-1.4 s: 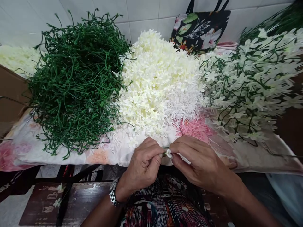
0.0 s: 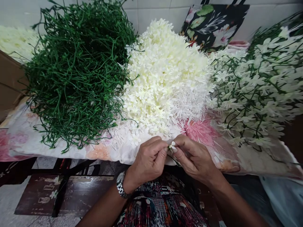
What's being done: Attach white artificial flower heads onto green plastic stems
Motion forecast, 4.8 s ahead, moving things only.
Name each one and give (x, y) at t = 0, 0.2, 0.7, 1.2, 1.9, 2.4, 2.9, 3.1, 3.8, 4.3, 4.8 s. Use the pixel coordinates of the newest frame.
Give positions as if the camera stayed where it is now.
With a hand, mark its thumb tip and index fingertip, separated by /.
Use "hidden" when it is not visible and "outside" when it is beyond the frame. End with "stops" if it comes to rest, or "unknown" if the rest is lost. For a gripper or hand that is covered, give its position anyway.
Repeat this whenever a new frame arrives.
green plastic stem: (170, 153) (169, 154) (169, 152) (166, 155) (167, 155) (167, 154) (168, 158) (163, 170) (137, 171) (106, 170) (137, 156)
white artificial flower head: (173, 147) (172, 147) (172, 151) (167, 148) (165, 144) (168, 145) (160, 155) (150, 175) (129, 174) (108, 164) (139, 149)
white artificial flower head: hidden hidden hidden hidden hidden hidden hidden hidden hidden (141, 144) (156, 150)
left hand: (166, 147)/(168, 159) (164, 147)/(167, 157) (166, 149)/(169, 159) (162, 148)/(163, 160) (162, 145)/(160, 156) (168, 144)/(163, 158) (157, 158)/(159, 167) (161, 178)/(162, 176) (140, 168)/(146, 175) (122, 157)/(125, 156) (151, 147)/(150, 151)
right hand: (174, 147)/(172, 149) (178, 150)/(176, 143) (179, 149)/(174, 153) (172, 147)/(169, 152) (183, 151)/(176, 149) (175, 145)/(169, 151) (180, 159)/(173, 160) (176, 169)/(168, 173) (147, 171)/(139, 163) (144, 143)/(142, 147) (166, 147)/(161, 145)

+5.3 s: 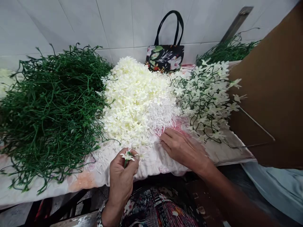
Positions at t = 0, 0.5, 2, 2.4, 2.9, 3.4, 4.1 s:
green plastic stem: (126, 161) (129, 161) (133, 170) (131, 173) (129, 176) (129, 178) (130, 176)
white artificial flower head: (127, 156) (130, 156) (134, 164) (133, 166) (132, 168) (132, 169) (130, 177)
white artificial flower head: (137, 156) (140, 157) (148, 167) (144, 168) (142, 167) (142, 168) (143, 171)
white plastic stamen: hidden (166, 153) (153, 166) (150, 168) (145, 167) (145, 168) (147, 171)
left hand: (140, 156)/(134, 156) (142, 158)/(136, 159) (150, 164)/(145, 170) (146, 168)/(143, 159) (142, 167)/(140, 156) (137, 171)/(137, 162) (136, 172)/(144, 167)
right hand: (165, 139)/(165, 145) (168, 152)/(166, 154) (152, 164)/(152, 168) (149, 169)/(146, 170) (147, 167)/(143, 171) (144, 169)/(141, 168) (145, 170)/(143, 173)

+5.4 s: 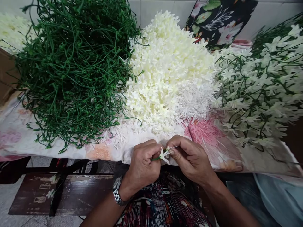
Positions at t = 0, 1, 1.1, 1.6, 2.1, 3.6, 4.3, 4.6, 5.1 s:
green plastic stem: (155, 158) (152, 154) (153, 154) (155, 156) (156, 153) (156, 160) outside hidden hidden
white artificial flower head: (163, 155) (157, 152) (159, 152) (162, 154) (162, 150) (161, 156) outside hidden hidden
left hand: (157, 153)/(162, 163) (154, 157)/(162, 161) (153, 158)/(165, 160) (156, 158)/(165, 163) (157, 153)/(163, 160) (154, 156)/(165, 159) (139, 133)/(140, 121) (136, 129)/(137, 126) (129, 134)/(138, 133)
right hand: (169, 148)/(170, 153) (176, 156)/(174, 143) (180, 156)/(176, 147) (175, 151)/(173, 156) (172, 148)/(169, 152) (173, 150)/(170, 156) outside outside (204, 124)/(196, 122)

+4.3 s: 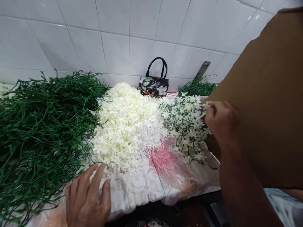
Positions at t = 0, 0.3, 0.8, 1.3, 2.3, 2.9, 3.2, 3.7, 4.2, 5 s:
green plastic stem: (103, 165) (103, 165) (103, 165) (109, 166) (116, 182) (132, 188) (130, 182) (143, 174) (129, 176) (122, 182)
white plastic stamen: hidden hidden hidden hidden hidden (160, 162) (155, 164) (152, 168) (149, 162) (140, 176)
left hand: (106, 178)/(106, 166) (103, 174)/(105, 170) (95, 183)/(105, 178) (122, 209)/(132, 208) (122, 177)/(124, 182) (134, 181)/(138, 188) (131, 176)/(136, 181) (137, 171)/(142, 177) (135, 175)/(136, 176) (136, 179)/(133, 180)
right hand: (214, 108)/(208, 110) (213, 117)/(207, 114) (151, 158)/(146, 157) (116, 160)/(115, 169) (147, 152)/(149, 159) (167, 161)/(168, 164) (158, 164)/(157, 167) (156, 167)/(155, 170) (155, 163)/(148, 164) (143, 180)/(135, 175)

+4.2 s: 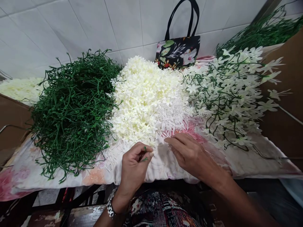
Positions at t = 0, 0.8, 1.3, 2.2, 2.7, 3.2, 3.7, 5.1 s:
green plastic stem: (145, 154) (138, 158) (138, 158) (137, 161) (138, 163) (148, 172) (149, 169) (146, 164)
white artificial flower head: (152, 153) (153, 157) (151, 160) (151, 162) (158, 157) (155, 164) (154, 161) (152, 159)
white plastic stamen: (167, 143) (155, 156) (156, 161) (155, 163) hidden hidden hidden hidden
left hand: (152, 153)/(153, 155) (152, 158)/(149, 158) (150, 158)/(148, 161) (150, 159)/(148, 162) (142, 157)/(150, 157) (148, 167)/(156, 173) (147, 166)/(149, 178) (145, 163)/(151, 170)
right hand: (175, 144)/(166, 144) (158, 159)/(149, 154) (158, 163)/(155, 158) (154, 164)/(149, 160) (161, 157)/(162, 162) (159, 162)/(157, 167) (159, 161)/(156, 165) (156, 159)/(154, 163)

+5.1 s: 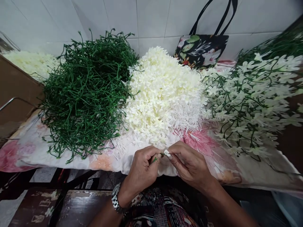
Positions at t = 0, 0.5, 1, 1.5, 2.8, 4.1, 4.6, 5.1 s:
green plastic stem: (158, 157) (157, 158) (155, 157) (158, 153) (157, 157) (157, 164) (163, 168) (165, 170)
white artificial flower head: (167, 153) (165, 154) (166, 151) (168, 152) (171, 157) (176, 169) (184, 173) (185, 173)
white artificial flower head: hidden hidden hidden hidden hidden (156, 144) (163, 149) (165, 152)
left hand: (158, 156)/(163, 164) (160, 153)/(162, 167) (156, 155)/(163, 153) (156, 153)/(161, 155) (149, 147)/(152, 152) (157, 144)/(154, 144) (166, 151)/(162, 150) (167, 152)/(163, 152)
right hand: (172, 154)/(169, 157) (170, 155)/(166, 159) (173, 153)/(170, 156) (172, 155)/(169, 157) (193, 135)/(193, 140) (195, 140)/(193, 144) (194, 142)/(192, 147) (195, 139)/(192, 142)

